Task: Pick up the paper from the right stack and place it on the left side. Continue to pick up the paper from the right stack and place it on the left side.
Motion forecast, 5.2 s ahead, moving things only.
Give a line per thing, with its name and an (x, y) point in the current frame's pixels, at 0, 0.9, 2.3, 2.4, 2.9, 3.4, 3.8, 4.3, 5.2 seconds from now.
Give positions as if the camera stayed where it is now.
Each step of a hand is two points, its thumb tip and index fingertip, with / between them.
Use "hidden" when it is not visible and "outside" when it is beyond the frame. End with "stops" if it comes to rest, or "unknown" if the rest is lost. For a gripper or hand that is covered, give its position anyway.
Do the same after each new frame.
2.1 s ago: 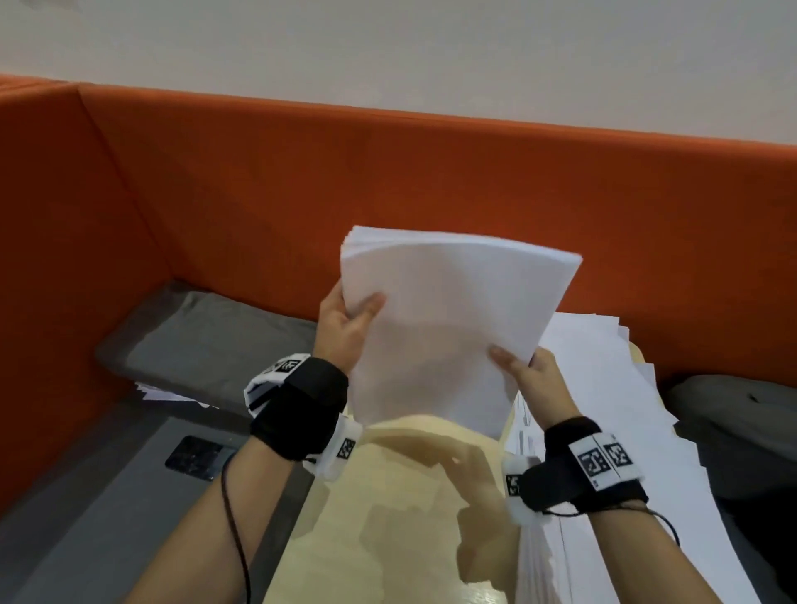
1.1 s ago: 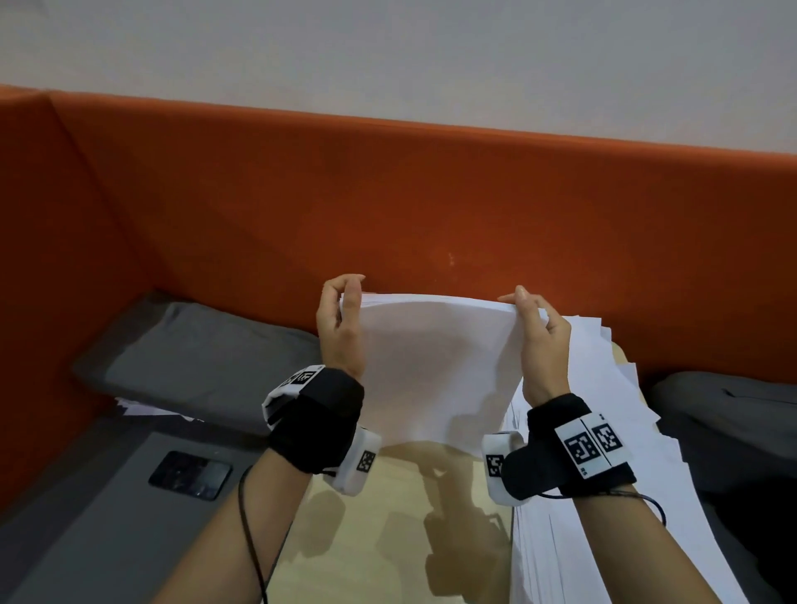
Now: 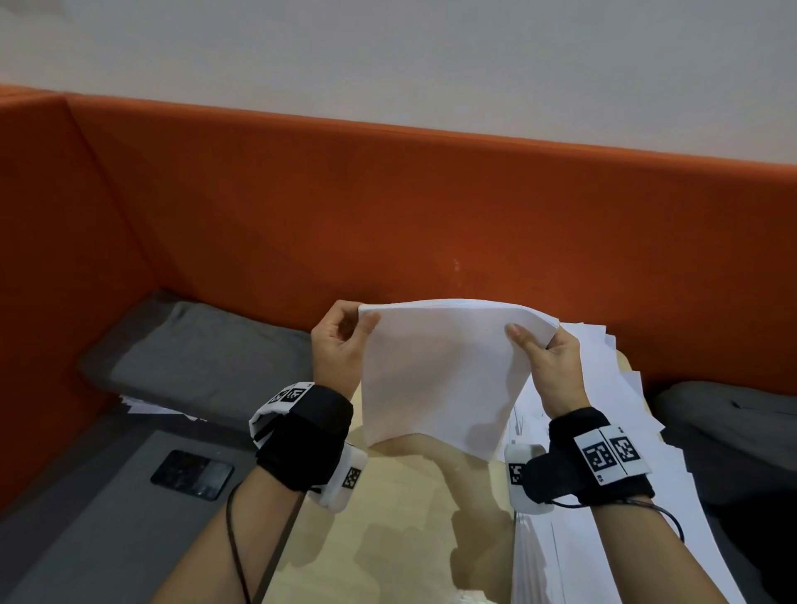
thick stack of white paper: (445, 374) (449, 364) (413, 509) (416, 509) (419, 510) stops
left hand: (379, 308)/(373, 317) (373, 431)/(377, 412) (365, 470)/(352, 457) (368, 468)/(353, 450) (373, 471)/(356, 453) (461, 454)/(459, 426) (536, 502)/(518, 486) (564, 510)/(559, 490) (556, 484)/(552, 458)
right hand: (510, 324)/(511, 318) (481, 447)/(479, 438) (470, 511)/(479, 497) (469, 512)/(481, 497) (468, 503)/(491, 488) (557, 460)/(571, 454) (625, 525)/(691, 530) (609, 518)/(678, 499) (651, 509)/(694, 493)

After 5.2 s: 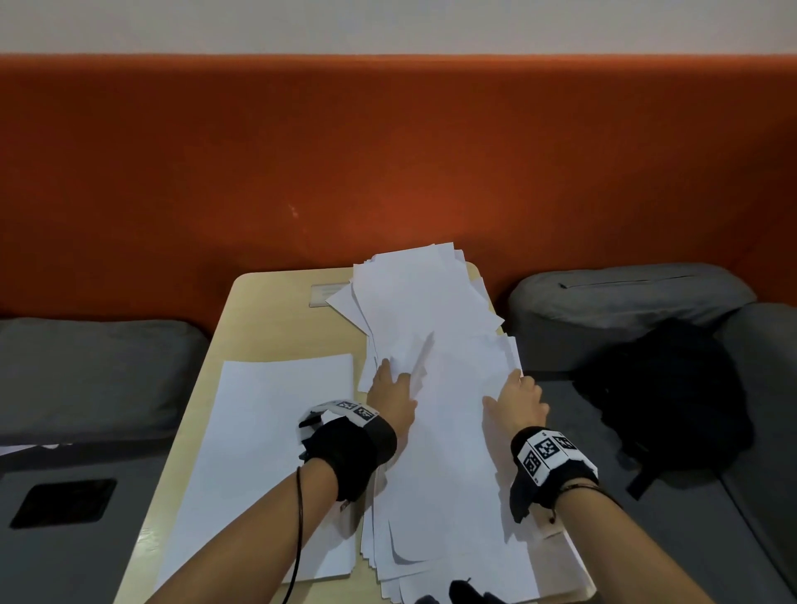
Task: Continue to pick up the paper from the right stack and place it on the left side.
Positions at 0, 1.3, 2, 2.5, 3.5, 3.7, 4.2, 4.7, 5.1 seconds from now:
bunch of white paper sheets: (451, 446) (447, 439) (447, 435) (447, 385) (454, 324) (446, 337) (441, 295) (479, 236) (444, 230)
left hand: (406, 397)/(404, 375) (401, 397)/(395, 382) (400, 403)/(412, 372) (378, 311)/(390, 318) (385, 260)/(402, 267) (387, 260)/(395, 261) (336, 220)/(362, 225) (376, 316)/(388, 305) (373, 328)/(380, 318)
right hand: (487, 392)/(520, 368) (484, 400)/(507, 385) (480, 405)/(502, 383) (500, 332)/(505, 314) (507, 303)/(511, 292) (506, 288)/(513, 268) (490, 302)/(487, 292) (501, 300)/(500, 284) (490, 328)/(483, 308)

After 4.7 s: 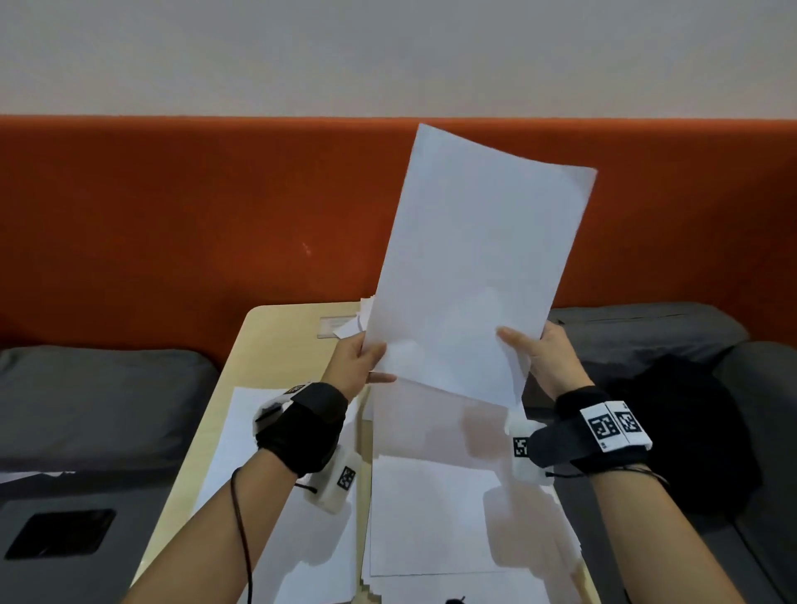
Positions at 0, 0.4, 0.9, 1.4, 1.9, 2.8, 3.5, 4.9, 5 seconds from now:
bunch of white paper sheets: (476, 271) (444, 266) (414, 361) (317, 449) (304, 465) stops
thin bunch of white paper sheets: hidden hidden hidden (435, 459) (435, 459) (426, 465) (426, 465) (436, 318) (442, 327)
left hand: (381, 343)/(392, 333) (378, 355)/(385, 346) (362, 361)/(365, 346) (256, 437)/(249, 424) (347, 442)/(329, 394) (373, 482)/(353, 432) (374, 481)/(352, 431) (368, 330)/(379, 324) (374, 337)/(382, 329)
right hand: (497, 330)/(496, 315) (487, 356)/(481, 338) (459, 381)/(457, 359) (453, 428)/(470, 410) (462, 445)/(505, 409) (459, 433)/(482, 397) (470, 432)/(485, 400) (482, 341)/(478, 331) (481, 349)/(477, 335)

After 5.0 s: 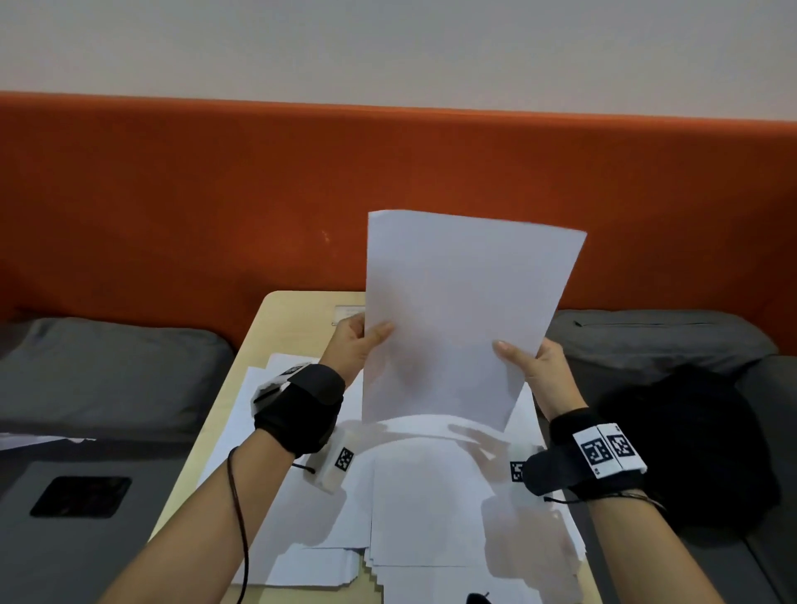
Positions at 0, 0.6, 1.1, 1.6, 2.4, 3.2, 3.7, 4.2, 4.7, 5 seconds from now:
bunch of white paper sheets: (316, 448) (316, 448) (310, 443) (312, 437) (278, 331) (313, 323) (275, 409) (277, 461) (297, 460) (297, 460)
thin bunch of white paper sheets: (458, 319) (386, 427) (365, 444) (321, 437) (280, 331) (312, 323) (276, 409) (280, 461) (299, 460) (299, 460)
left hand: (388, 326)/(397, 318) (297, 425)/(254, 406) (277, 411)/(243, 415) (283, 418)/(280, 392) (252, 298)/(256, 289) (279, 359)/(288, 354) (249, 327)/(259, 311) (283, 412)/(273, 362) (341, 448)/(340, 398) (401, 437)/(385, 417)
right hand: (495, 344)/(492, 329) (446, 408)/(434, 405) (441, 425)/(428, 425) (384, 415)/(381, 408) (349, 328)/(353, 323) (376, 378)/(373, 371) (359, 406)/(358, 386) (350, 450)/(361, 434) (482, 447)/(524, 435) (479, 450)/(527, 435)

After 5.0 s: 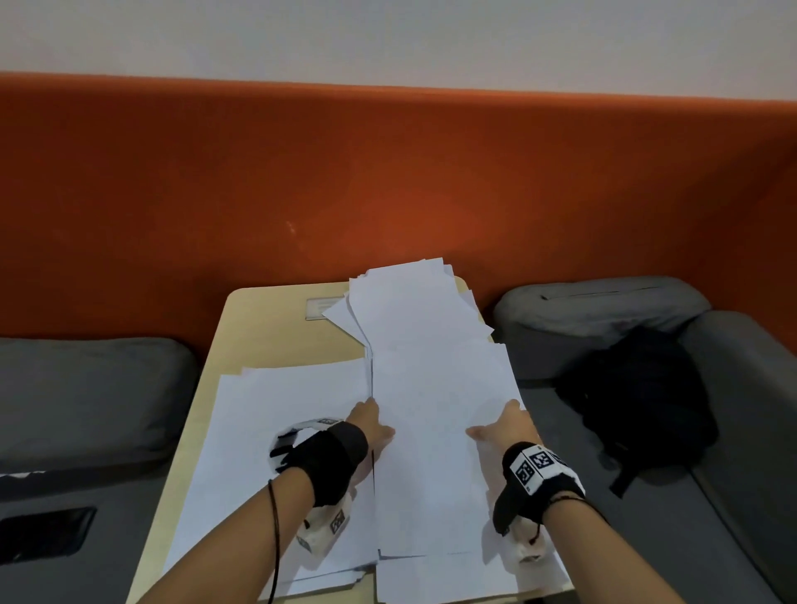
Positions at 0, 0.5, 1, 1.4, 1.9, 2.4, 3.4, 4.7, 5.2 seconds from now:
few white paper sheets: (438, 446) (440, 449) (440, 433) (456, 377) (447, 355) (429, 349) (421, 340) (440, 333) (427, 327)
left hand: (393, 427)/(373, 409) (396, 394)/(388, 370) (401, 384)/(403, 368) (395, 330)/(403, 317) (383, 263)/(396, 252) (389, 269)/(396, 273) (324, 247)/(333, 262) (387, 326)/(383, 309) (362, 327)/(363, 309)
right hand: (469, 430)/(511, 409) (472, 423)/(501, 401) (470, 402)/(497, 393) (507, 332)/(508, 319) (505, 320)/(505, 303) (499, 304)/(519, 273) (481, 356)/(469, 352) (476, 342)/(479, 326) (470, 342)/(472, 323)

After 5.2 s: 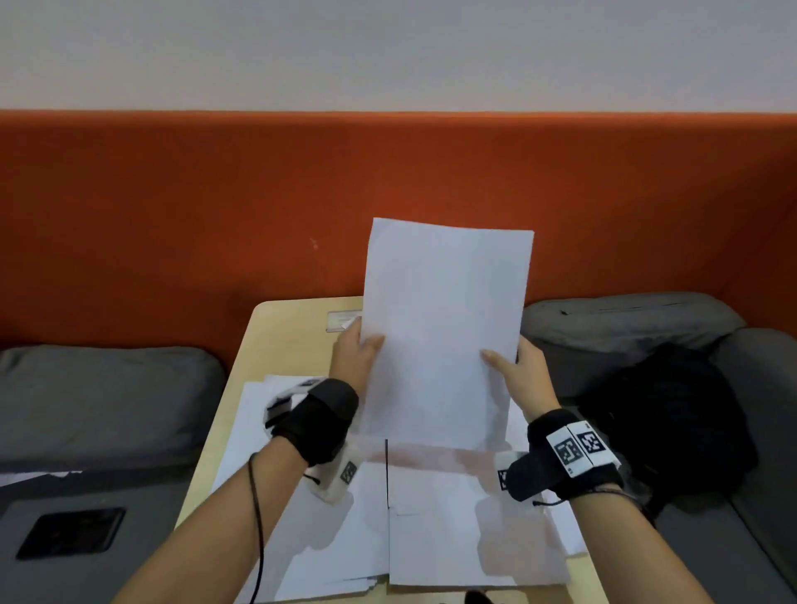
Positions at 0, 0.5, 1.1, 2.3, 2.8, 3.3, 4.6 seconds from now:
few white paper sheets: (442, 336) (323, 440) (318, 460) stops
few white paper sheets: hidden hidden (444, 430) (453, 427) (451, 426) (457, 367) (465, 357)
left hand: (379, 336)/(381, 319) (260, 413)/(253, 388) (398, 430)/(384, 412) (407, 403)/(402, 370) (403, 411)/(391, 384) (413, 377)/(396, 357) (396, 285)/(411, 279)
right hand: (485, 352)/(488, 334) (367, 451)/(381, 435) (470, 426)/(492, 410) (488, 446)/(522, 419) (486, 448)/(521, 400) (507, 402)/(503, 379) (536, 314)/(523, 314)

